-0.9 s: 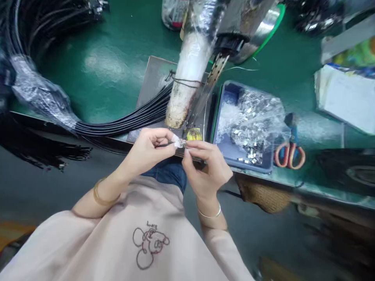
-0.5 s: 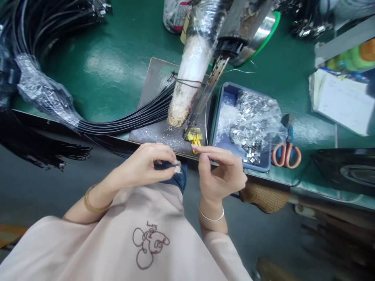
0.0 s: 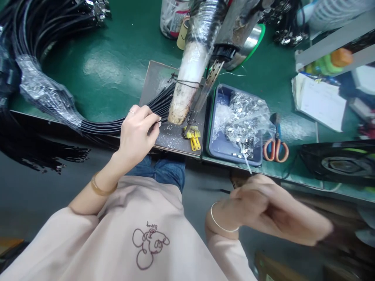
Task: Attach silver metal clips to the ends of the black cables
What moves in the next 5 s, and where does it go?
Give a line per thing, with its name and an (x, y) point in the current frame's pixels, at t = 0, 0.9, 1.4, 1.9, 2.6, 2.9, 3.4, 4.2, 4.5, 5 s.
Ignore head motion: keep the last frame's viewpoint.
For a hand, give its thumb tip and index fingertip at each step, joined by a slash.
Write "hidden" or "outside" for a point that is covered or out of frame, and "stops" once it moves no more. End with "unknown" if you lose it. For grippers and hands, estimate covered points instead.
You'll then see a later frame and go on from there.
black cable: (157, 122) (162, 126) (149, 130) stops
black cable: hidden hidden (117, 146) (127, 149) (127, 156) (129, 154) (168, 152) (167, 153) (167, 152) (166, 157)
left hand: (156, 121)/(159, 125) (155, 126)/(162, 124) (142, 158)/(154, 151) (153, 158)/(158, 159) (180, 157)/(176, 152) (183, 158)/(178, 153) (179, 155)/(172, 159) (185, 157)/(179, 160) (181, 155)/(178, 159) (183, 158)/(171, 160)
right hand: (227, 176)/(225, 175) (236, 146)/(243, 150) unknown

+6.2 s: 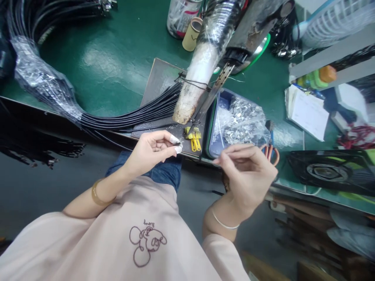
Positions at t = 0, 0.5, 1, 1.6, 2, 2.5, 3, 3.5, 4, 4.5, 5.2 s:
black cable: (164, 146) (169, 149) (168, 150) (165, 152) (168, 152) (167, 149) (168, 144) (171, 138) (172, 135) stops
silver metal clip: (214, 162) (190, 147) (187, 148) (187, 150) (188, 150) (187, 147) (186, 145) (187, 139) (190, 135) stops
left hand: (184, 153)/(177, 147) (190, 154)/(183, 157) (184, 150)/(184, 155) (183, 152)/(183, 156) (183, 155)/(182, 158) (183, 154)/(181, 155) (183, 147)/(181, 152) (184, 141)/(186, 145) (190, 138)/(188, 141) (186, 139)/(186, 141) (187, 138)/(187, 141)
right hand: (216, 151)/(223, 159) (197, 147)/(196, 151) (187, 149)/(187, 152) (190, 151)/(190, 149) (190, 152)/(190, 152) (193, 155)/(193, 155) (188, 151)/(190, 156) (188, 146)/(188, 152) (189, 143)/(188, 146) (189, 143)/(189, 149) (190, 142)/(189, 146)

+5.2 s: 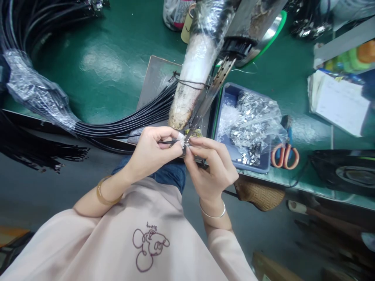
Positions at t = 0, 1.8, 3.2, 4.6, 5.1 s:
black cable: (166, 142) (167, 178) (138, 150) (166, 142) (167, 142)
silver metal clip: (186, 142) (180, 181) (161, 155) (186, 142) (186, 143)
yellow plastic clamp: (196, 133) (196, 133) (202, 142) (200, 137) (200, 137)
left hand: (183, 145)/(184, 147) (176, 181)/(178, 190) (162, 157)/(157, 154) (182, 145)/(185, 148) (183, 146)/(188, 149)

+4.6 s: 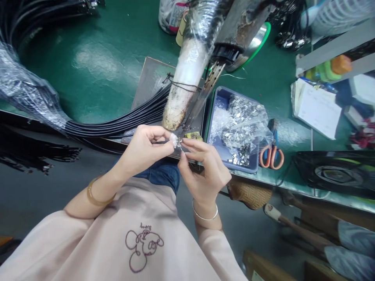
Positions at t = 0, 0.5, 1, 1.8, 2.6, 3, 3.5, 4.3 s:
black cable: (159, 142) (161, 143) (159, 142) (162, 151) (159, 149) (159, 145) (158, 145) (154, 161)
silver metal clip: (179, 143) (179, 144) (179, 143) (180, 150) (179, 147) (180, 144) (177, 142) (180, 157)
left hand: (176, 146)/(178, 149) (176, 147)/(181, 149) (172, 147)/(179, 147) (176, 154)/(176, 159) (173, 150)/(178, 155) (175, 146)/(179, 149) (173, 146)/(177, 151) (174, 160)/(166, 173)
right hand: (181, 151)/(182, 159) (182, 150)/(182, 157) (183, 151)/(182, 160) (184, 151)/(185, 154) (180, 152)/(178, 155) (180, 149)/(180, 153) (178, 150)/(179, 156) (188, 157)/(190, 159)

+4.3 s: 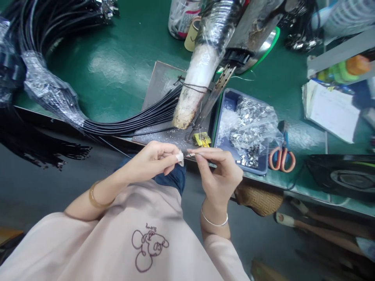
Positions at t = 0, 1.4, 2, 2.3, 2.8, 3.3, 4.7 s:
black cable: (164, 158) (166, 152) (172, 156) (173, 157) (172, 158) (172, 158) (168, 144)
silver metal clip: (189, 155) hidden hidden hidden hidden hidden (188, 143)
left hand: (183, 158)/(175, 170) (183, 158)/(180, 159) (181, 155)/(178, 160) (181, 156)/(180, 161) (181, 156)/(180, 159) (182, 157)/(181, 159) (184, 145)/(186, 150)
right hand: (197, 155)/(200, 157) (250, 144)/(252, 151) (195, 150)/(188, 156) (195, 151)/(189, 159) (196, 152)/(189, 162) (194, 151)/(189, 163) (189, 150)/(189, 153)

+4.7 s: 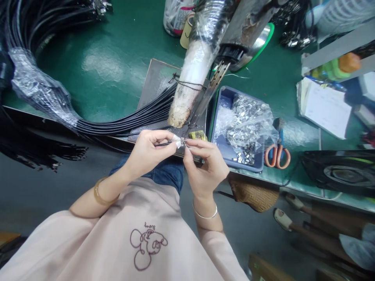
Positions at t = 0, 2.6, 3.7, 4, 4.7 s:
black cable: hidden (111, 158) (126, 154) (125, 155) (123, 155)
silver metal clip: hidden (243, 158) (185, 146) (192, 146) (185, 151)
left hand: (180, 144)/(182, 149) (174, 154)/(172, 150) (183, 152)/(182, 159) (182, 153)/(180, 159) (181, 156)/(180, 162)
right hand: (185, 149)/(185, 152) (242, 147)/(245, 153) (186, 150)/(183, 151) (192, 150)/(190, 149) (186, 154)/(184, 155)

